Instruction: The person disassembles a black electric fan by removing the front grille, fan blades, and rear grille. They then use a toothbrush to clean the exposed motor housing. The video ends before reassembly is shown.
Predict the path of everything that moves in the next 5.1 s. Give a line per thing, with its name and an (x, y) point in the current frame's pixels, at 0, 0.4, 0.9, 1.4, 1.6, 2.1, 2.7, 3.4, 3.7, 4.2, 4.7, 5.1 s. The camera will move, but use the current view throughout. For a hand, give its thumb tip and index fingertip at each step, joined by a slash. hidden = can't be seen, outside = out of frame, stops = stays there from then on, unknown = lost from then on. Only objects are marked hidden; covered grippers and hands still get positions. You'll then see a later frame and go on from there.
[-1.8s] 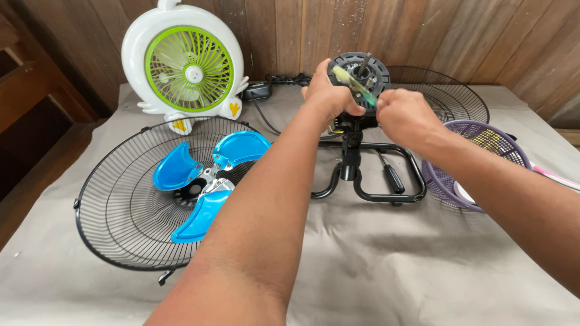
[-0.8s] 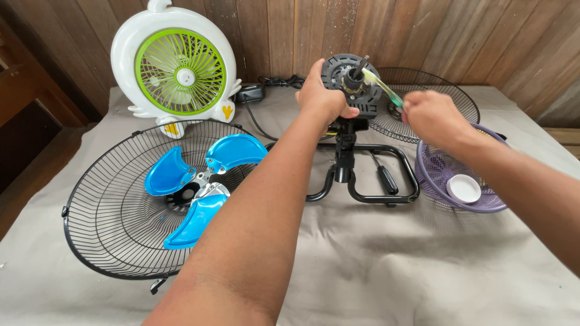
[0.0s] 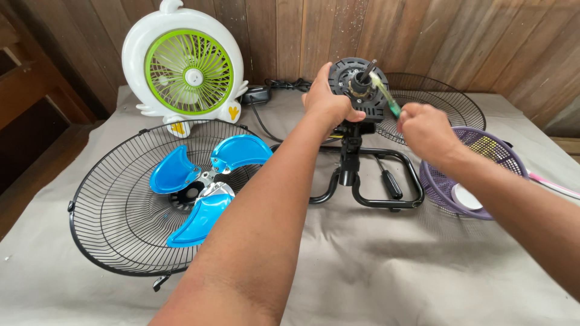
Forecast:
green and yellow toothbrush: (389, 99) (405, 111) (384, 129) (399, 113) (377, 128) (402, 110) (350, 112) (348, 107) (413, 98) (371, 82) (404, 101) (391, 117)
left hand: (361, 118)/(327, 62) (361, 119)/(327, 64) (362, 120)/(326, 66) (359, 120)/(322, 66) (359, 120)/(321, 66) (359, 118)/(317, 73) (359, 138)/(322, 121) (361, 133)/(324, 109) (362, 137)/(313, 103) stops
right hand: (406, 114)/(404, 128) (421, 132)/(418, 149) (405, 141)/(403, 155) (408, 136)/(406, 147) (404, 137)/(401, 145) (412, 134)/(410, 148) (370, 123)/(375, 130) (367, 119)/(373, 128) (426, 114)/(427, 127) (395, 87)/(396, 94) (419, 119)/(419, 134) (406, 128)/(410, 139)

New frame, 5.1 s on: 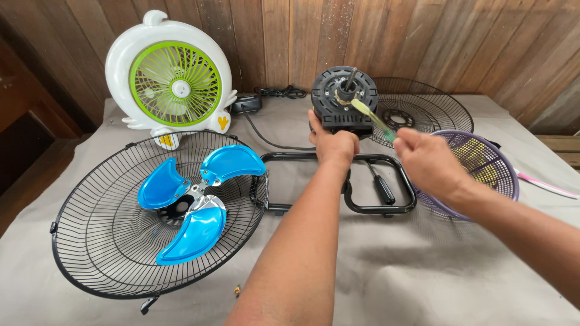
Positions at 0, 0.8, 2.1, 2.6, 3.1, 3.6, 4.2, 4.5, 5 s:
green and yellow toothbrush: (382, 126) (396, 116) (360, 147) (389, 126) (362, 137) (361, 136) (384, 122) (388, 126) (378, 112)
right hand: (398, 136)/(401, 147) (404, 140)/(408, 153) (381, 152)/(388, 156) (396, 148)/(401, 154) (384, 151)/(390, 156) (378, 148)/(384, 152) (393, 138)/(400, 149) (400, 144)/(406, 150) (391, 127)/(396, 138)

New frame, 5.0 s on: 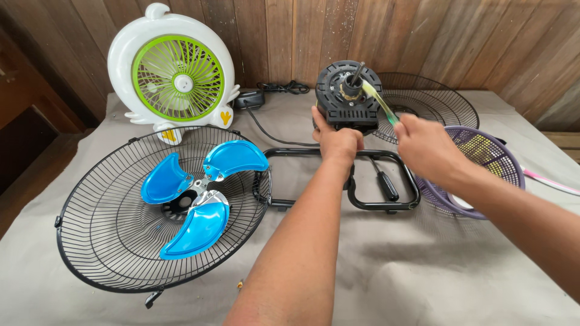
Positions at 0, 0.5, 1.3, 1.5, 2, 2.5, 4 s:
green and yellow toothbrush: (385, 108) (367, 81) (394, 115) (376, 128) (375, 134) (399, 118) (384, 135)
left hand: (358, 145)/(310, 108) (358, 145)/(311, 106) (359, 145)/(311, 109) (360, 143)/(311, 108) (359, 142)/(310, 108) (358, 144)/(310, 108) (346, 107)/(300, 88)
right hand: (398, 123)/(404, 134) (387, 88)/(390, 95) (401, 135)/(404, 146) (398, 139)/(403, 145) (397, 142)/(402, 148) (404, 138)/(409, 147) (397, 142)/(404, 152)

